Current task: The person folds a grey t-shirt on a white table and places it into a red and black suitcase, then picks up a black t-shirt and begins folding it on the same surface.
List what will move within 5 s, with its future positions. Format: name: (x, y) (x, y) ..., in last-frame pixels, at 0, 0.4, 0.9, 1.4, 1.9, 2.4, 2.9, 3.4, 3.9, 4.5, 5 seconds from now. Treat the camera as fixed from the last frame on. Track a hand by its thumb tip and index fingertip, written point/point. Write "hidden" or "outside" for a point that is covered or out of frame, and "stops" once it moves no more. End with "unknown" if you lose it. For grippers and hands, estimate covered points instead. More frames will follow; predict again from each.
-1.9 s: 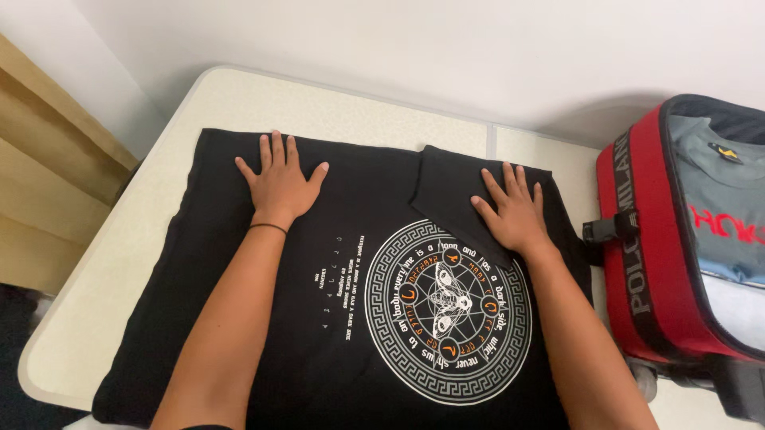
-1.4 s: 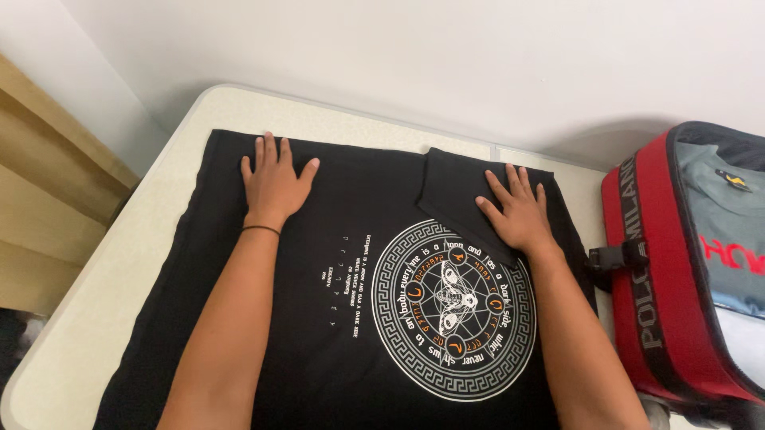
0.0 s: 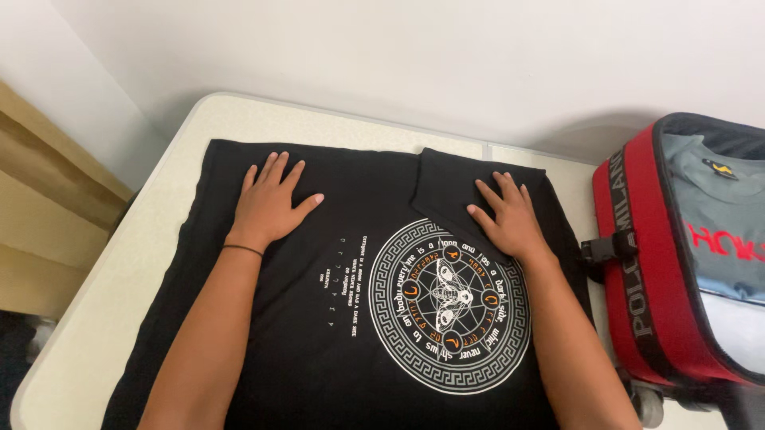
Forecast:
black printed t-shirt: (344, 290) (341, 321) (339, 335) (342, 332) (344, 334) (348, 345) (350, 361) (348, 373) (348, 381) (345, 376) (347, 374)
left hand: (320, 197)/(299, 162) (314, 225)/(296, 190) (287, 201)/(279, 180) (274, 191)/(270, 174) (254, 187)/(256, 180) (230, 214)/(235, 199) (210, 246)/(209, 247) (203, 270)/(198, 281) (313, 274)/(301, 267) (317, 250)/(298, 256) (305, 266)/(259, 232)
right hand: (471, 210)/(480, 182) (473, 242)/(483, 211) (485, 224)/(490, 199) (490, 219)/(492, 197) (502, 218)/(501, 206) (516, 253)/(516, 241) (524, 298)/(530, 280) (541, 318)/(531, 310) (434, 344)/(434, 314) (445, 310)/(445, 310) (458, 299)/(466, 262)

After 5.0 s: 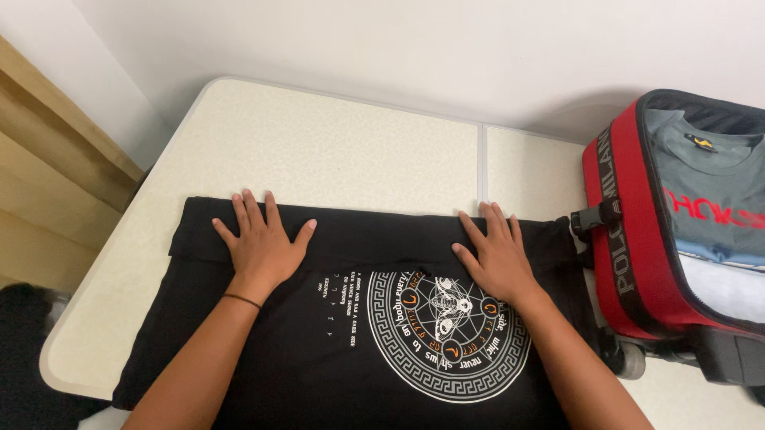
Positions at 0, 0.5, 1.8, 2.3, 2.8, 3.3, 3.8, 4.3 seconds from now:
black printed t-shirt: (355, 319) (345, 276) (348, 268) (349, 269) (349, 267) (352, 254) (362, 215) (364, 210)
left hand: (311, 224)/(265, 195) (296, 181)/(248, 156) (331, 199)/(276, 167) (335, 203)/(284, 165) (336, 202)/(286, 164) (338, 187)/(288, 151) (348, 146)/(297, 112) (340, 137)/(298, 112)
right hand: (456, 247)/(462, 213) (434, 196)/(443, 164) (418, 201)/(436, 167) (410, 216)/(404, 201) (448, 184)/(460, 162) (447, 174)/(463, 146) (454, 135)/(469, 110) (450, 132)/(463, 109)

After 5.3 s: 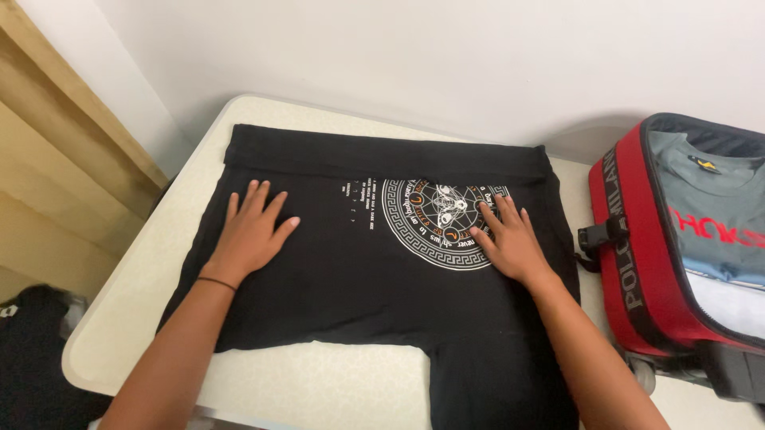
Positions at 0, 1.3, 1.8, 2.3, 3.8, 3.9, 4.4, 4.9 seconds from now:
black printed t-shirt: (377, 233) (381, 250) (380, 243) (383, 246) (386, 265) (385, 265) (385, 256) (383, 258)
left hand: (295, 223)/(282, 194) (239, 271)/(211, 250) (232, 262)/(217, 257) (184, 276)/(172, 258) (422, 388)/(449, 385) (423, 397)/(444, 390) (432, 403)/(440, 382) (434, 421)/(451, 402)
right hand: (473, 232)/(482, 203) (492, 309)/(494, 271) (451, 306)/(446, 269) (463, 321)/(458, 282) (527, 403)/(514, 390) (530, 410)/(517, 399) (559, 429)/(532, 412) outside/(521, 421)

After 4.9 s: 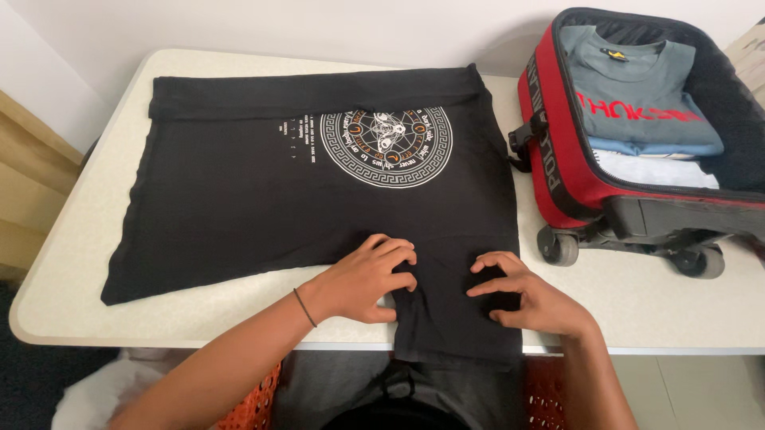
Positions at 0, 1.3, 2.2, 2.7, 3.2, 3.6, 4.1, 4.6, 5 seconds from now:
left hand: (392, 311)/(404, 292) (403, 212)/(411, 199) (389, 201)/(385, 194) (376, 198)/(368, 170) (374, 205)/(369, 179) (370, 197)/(373, 184) (411, 241)/(406, 207) (415, 270)/(406, 206) (409, 245)/(403, 205)
right hand: (496, 324)/(469, 299) (461, 186)/(454, 180) (461, 214)/(455, 205) (453, 181)/(465, 173) (463, 170)/(465, 170) (440, 156)/(449, 156) (444, 168)/(457, 168) (461, 178)/(477, 184) (461, 178)/(474, 179)

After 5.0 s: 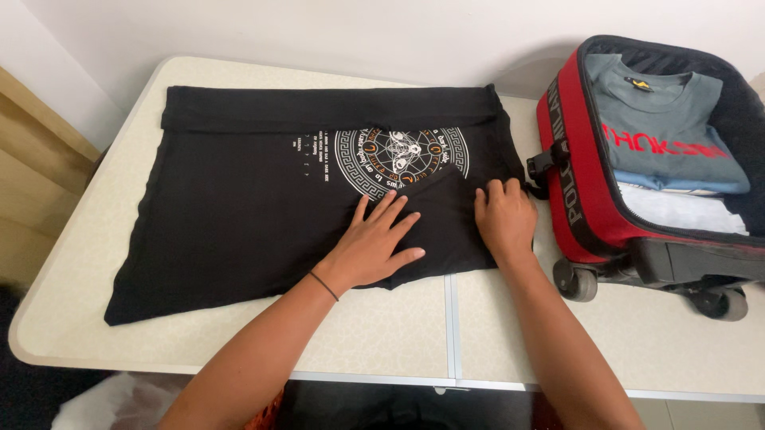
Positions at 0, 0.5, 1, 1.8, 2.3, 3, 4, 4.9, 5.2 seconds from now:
left hand: (422, 259)/(417, 217) (423, 282)/(412, 216) (424, 278)/(411, 215) (426, 281)/(412, 218) (347, 237)/(338, 192) (276, 228)/(261, 193) (239, 307)/(237, 281) (180, 283)/(184, 274) (163, 243)/(171, 232)
right hand: (478, 192)/(490, 194) (432, 213)/(433, 186) (431, 214)/(432, 185) (431, 218)/(432, 187) (433, 219)/(433, 188) (436, 221)/(437, 190) (499, 272)/(487, 248) (507, 254)/(498, 247) (510, 239)/(502, 226)

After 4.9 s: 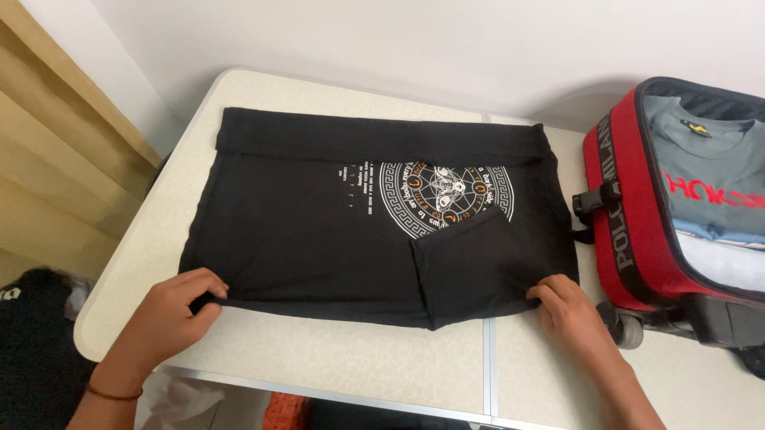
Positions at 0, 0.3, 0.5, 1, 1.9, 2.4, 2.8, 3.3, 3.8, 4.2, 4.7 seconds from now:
black printed t-shirt: (377, 220) (376, 211) (376, 192) (377, 187) (378, 190) (376, 192) (376, 192) (374, 211) stops
left hand: (214, 304)/(218, 296) (202, 264)/(211, 254) (198, 209)/(210, 196) (222, 179)/(234, 173) (222, 182)/(208, 159) (341, 241)/(330, 196) (306, 235)/(287, 186) (298, 251)/(281, 201) (261, 170)/(270, 159) (253, 160)/(264, 152) (245, 154)/(254, 146)
right hand: (542, 301)/(532, 293) (547, 287)/(539, 272) (542, 243)/(538, 230) (518, 206)/(519, 206) (514, 209)/(516, 202) (421, 237)/(413, 214) (461, 233)/(474, 192) (465, 247)/(479, 204) (512, 185)/(493, 165) (518, 184)/(493, 165) (525, 177)/(507, 163)

